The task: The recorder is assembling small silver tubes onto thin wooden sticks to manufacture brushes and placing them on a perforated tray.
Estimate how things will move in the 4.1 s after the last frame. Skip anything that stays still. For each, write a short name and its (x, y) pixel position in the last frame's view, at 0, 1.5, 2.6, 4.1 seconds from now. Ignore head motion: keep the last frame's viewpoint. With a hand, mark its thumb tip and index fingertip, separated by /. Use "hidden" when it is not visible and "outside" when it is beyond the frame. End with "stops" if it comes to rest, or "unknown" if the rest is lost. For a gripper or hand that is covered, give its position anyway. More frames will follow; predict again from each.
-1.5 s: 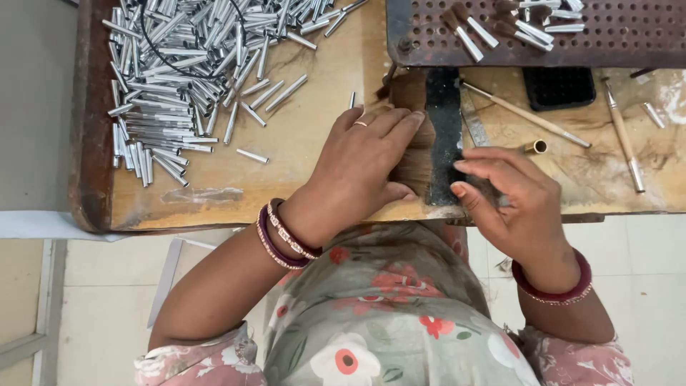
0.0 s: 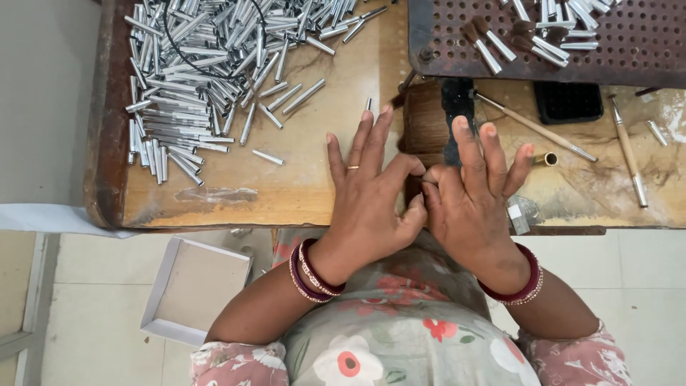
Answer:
tuft of brown bristles: (418, 184) (562, 169) hidden hidden
left hand: (416, 200)/(415, 171) (542, 195)/(566, 114) (555, 180)/(621, 103) (420, 155)/(413, 144)
right hand: (427, 181)/(436, 183) (577, 172)/(574, 172) (527, 221)/(589, 158) (520, 171)/(547, 166)

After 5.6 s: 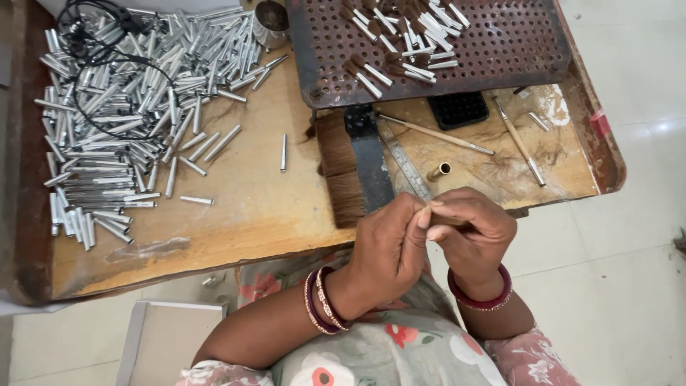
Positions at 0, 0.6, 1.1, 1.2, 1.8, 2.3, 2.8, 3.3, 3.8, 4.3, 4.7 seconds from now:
small silver tube: hidden hidden (297, 126) (375, 195) (413, 241) (409, 244) (406, 249) (396, 246) (412, 257) (442, 213) (335, 217)
tuft of brown bristles: (442, 219) (452, 205) (445, 207) (438, 221) (429, 238) (425, 243) (422, 252) (412, 245) hidden hidden hidden
left hand: (427, 214)/(428, 220) (207, 118)/(199, 109) (279, 144)/(285, 112) (360, 202)/(378, 177) (392, 247)/(400, 234) (389, 245)/(394, 233) (381, 253)/(389, 243) (387, 251)/(384, 239) (385, 265)/(394, 251) (322, 189)/(326, 171) (351, 223)/(344, 209)
right hand: (435, 234)/(440, 206) (461, 206)/(463, 199) (453, 210)/(454, 201) (446, 219)/(448, 208) (441, 229)/(441, 220) (432, 246)/(431, 237) (404, 274)/(417, 228) (421, 313)/(430, 220) (413, 255)/(418, 241) (458, 227)/(460, 212) (487, 154)/(492, 142)

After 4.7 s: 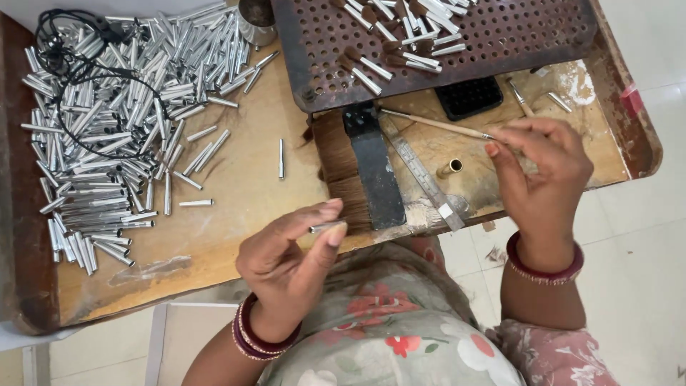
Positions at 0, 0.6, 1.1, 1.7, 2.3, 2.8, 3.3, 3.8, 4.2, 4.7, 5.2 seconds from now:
thin wooden stick with metal tips: (439, 125) (426, 246) (399, 222) (448, 138) stops
small silver tube: (325, 226) (314, 202) (317, 202) (399, 260) (398, 269) (405, 261) (465, 241) (456, 244) (425, 242) (423, 3) hidden
tuft of brown bristles: hidden hidden (291, 195) hidden hidden (387, 251) (456, 226) (444, 226) (415, 235) hidden hidden
left hand: (342, 232)/(334, 217) (316, 211)/(317, 195) (320, 212)/(321, 205) (400, 270)/(392, 251) (369, 255)/(377, 256) (400, 272)/(402, 261) (434, 296)/(425, 270) (435, 264)/(431, 254) (418, 253)/(415, 244) (345, 228)/(309, 158) (324, 255)/(291, 174)
right hand: (494, 147)/(500, 134) (459, 243)/(474, 236) (437, 233)/(448, 230) (406, 268)/(412, 243) (408, 279)/(417, 259) (412, 280)/(421, 269) (476, 242)/(474, 236) (458, 251)/(468, 246) (420, 266)/(424, 248) (408, 67)/(426, 35) (369, 214)/(377, 200)

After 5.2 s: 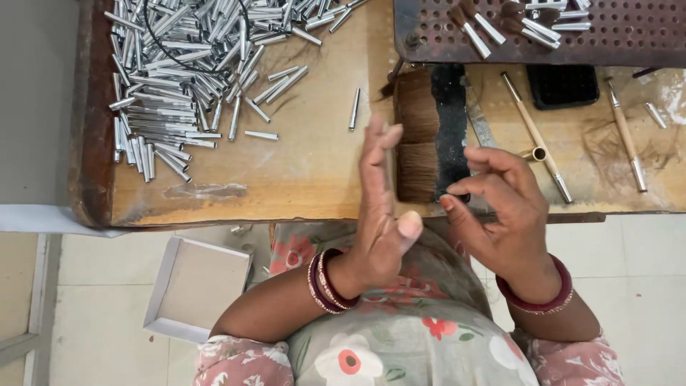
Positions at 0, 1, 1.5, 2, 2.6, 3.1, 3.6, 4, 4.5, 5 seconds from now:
small brass cylinder cup: (533, 155) (533, 155) (533, 155) (533, 155) (554, 159) (572, 162) (569, 157) (565, 157) (558, 158) (558, 158)
tuft of brown bristles: hidden (463, 190) (482, 218) (564, 154) hidden hidden hidden hidden (561, 149) (535, 208)
left hand: (420, 218)/(391, 134) (417, 197)/(411, 175) (482, 219)/(475, 224) (546, 209)/(573, 136) (537, 170)/(596, 100) (428, 171)/(416, 174) (409, 160)/(394, 142) (409, 160)/(396, 145) (436, 164)/(425, 146) (526, 203)/(519, 211)
right hand: (445, 195)/(458, 182) (475, 188)/(484, 183) (467, 240)/(479, 209) (581, 153)/(579, 152) (543, 186)/(600, 128) (532, 161)/(558, 153) (529, 156)/(551, 150) (525, 164)/(550, 155) (552, 146)/(563, 149) (564, 215)/(552, 206)

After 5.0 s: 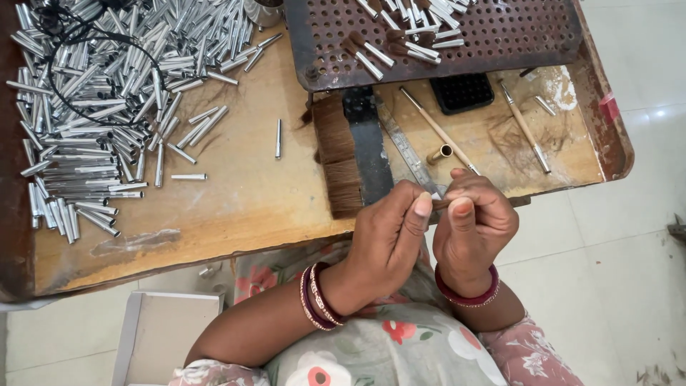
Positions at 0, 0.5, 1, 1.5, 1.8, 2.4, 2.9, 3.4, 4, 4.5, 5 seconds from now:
small silver tube: hidden hidden hidden hidden hidden hidden hidden hidden hidden (424, 252) (396, 224)
tuft of brown bristles: (439, 204) (409, 202) (411, 224) (441, 213) (444, 202) (445, 203) (456, 192) (448, 195) (454, 201) (436, 220) (411, 224)
left hand: (426, 202)/(426, 209) (393, 204)/(393, 214) (394, 224)/(394, 227) (238, 127)/(239, 108) (223, 120)/(205, 102) (220, 99)/(216, 80) (169, 76)/(161, 73) (235, 66)/(232, 56) (226, 79)/(228, 67) (416, 259)/(421, 253) (380, 225)/(381, 217)
right hand: (464, 205)/(457, 198) (484, 182)/(489, 177) (398, 234)/(405, 209) (450, 211)/(456, 197) (454, 197)/(458, 193) (456, 204)/(461, 193) (465, 197)/(469, 184) (455, 196)/(460, 185) (462, 199)/(465, 192) (445, 221)/(447, 209) (425, 222)/(419, 211)

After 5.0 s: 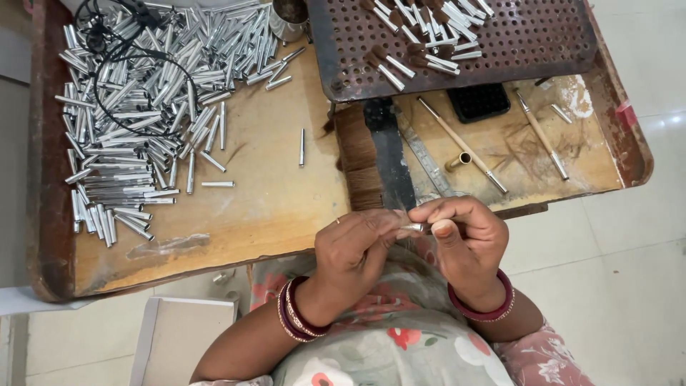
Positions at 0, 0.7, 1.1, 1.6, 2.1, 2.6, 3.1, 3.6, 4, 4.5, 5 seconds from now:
thin wooden stick with metal tips: (462, 145) (462, 145) (462, 145) (462, 145) (462, 145) (458, 144) (445, 177) (397, 224) (455, 156) (462, 158) (462, 158)
small silver tube: (414, 227) (416, 237) (408, 235) (410, 235) (377, 215) (346, 199) (324, 182) (331, 191) (367, 204) (407, 250) (401, 255)
tuft of brown bristles: (428, 228) (431, 237) (435, 235) (424, 235) hidden hidden hidden (309, 182) (348, 200) hidden hidden
left hand: (398, 228)/(399, 221) (401, 237)/(401, 225) (393, 237)/(397, 230) (401, 241)/(403, 230) (388, 227)/(384, 215) (350, 204)/(346, 198) (321, 189)/(323, 179) (327, 194)/(330, 188) (363, 210)/(363, 199) (388, 244)/(391, 236) (379, 237)/(380, 240)
right hand: (442, 226)/(436, 216) (420, 241)/(436, 229) (449, 262)/(454, 219) (433, 310)/(426, 214) (454, 179)/(462, 170) (463, 154)/(477, 147) (467, 196)/(476, 191) (428, 231)/(437, 222) (467, 181)/(479, 170) (406, 257)/(411, 238) (406, 265)/(415, 253)

